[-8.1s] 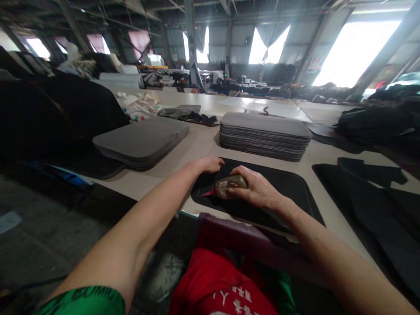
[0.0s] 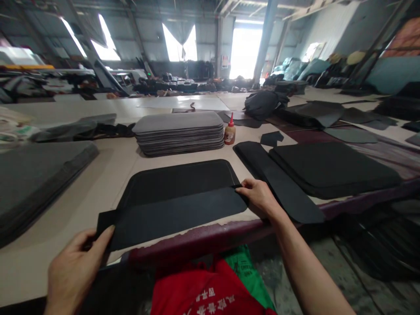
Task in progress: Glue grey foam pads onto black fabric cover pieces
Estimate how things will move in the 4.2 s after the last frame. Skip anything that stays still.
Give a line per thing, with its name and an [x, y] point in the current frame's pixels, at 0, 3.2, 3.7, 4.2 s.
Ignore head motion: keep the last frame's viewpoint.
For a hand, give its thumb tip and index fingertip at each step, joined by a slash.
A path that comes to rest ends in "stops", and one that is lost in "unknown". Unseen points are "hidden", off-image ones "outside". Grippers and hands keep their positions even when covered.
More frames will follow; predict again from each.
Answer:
long black fabric strip: [178, 217] [194, 214] [189, 218] [189, 218]
left hand: [111, 228]/[104, 236] [102, 233]/[111, 227] [205, 247]/[195, 206] [165, 244]/[152, 212]
right hand: [238, 189]/[243, 193] [244, 188]/[246, 190] [195, 231]/[193, 207] [207, 232]/[214, 201]

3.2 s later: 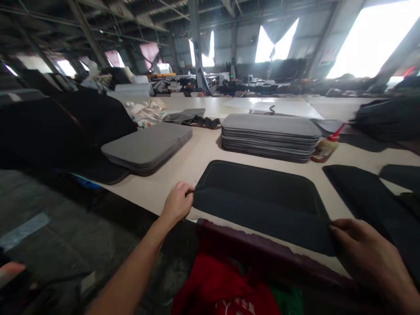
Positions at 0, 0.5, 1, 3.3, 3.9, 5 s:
glue bottle with red nozzle: [325, 148] [325, 148] [325, 148] [327, 150] [243, 200] [210, 195]
left hand: [189, 194]/[194, 192] [271, 260]/[264, 212] [226, 229]/[222, 196] [198, 231]/[206, 198] [196, 207]/[198, 190] [199, 208]/[199, 195]
right hand: [337, 225]/[337, 229] [259, 236]/[261, 212] [272, 246]/[285, 219] [322, 160]/[325, 151] [248, 197]/[250, 190] [216, 192]/[216, 189]

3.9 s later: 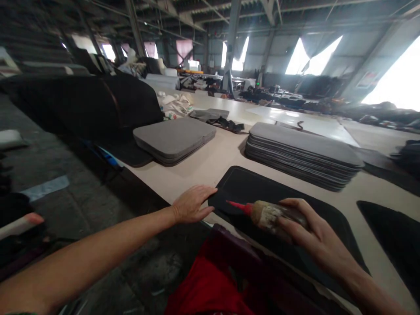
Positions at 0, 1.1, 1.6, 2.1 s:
glue bottle with red nozzle: [274, 217] [238, 203] stops
right hand: [280, 216]/[279, 207] [243, 201]/[243, 198] [242, 196]/[241, 195] [245, 195]/[245, 194]

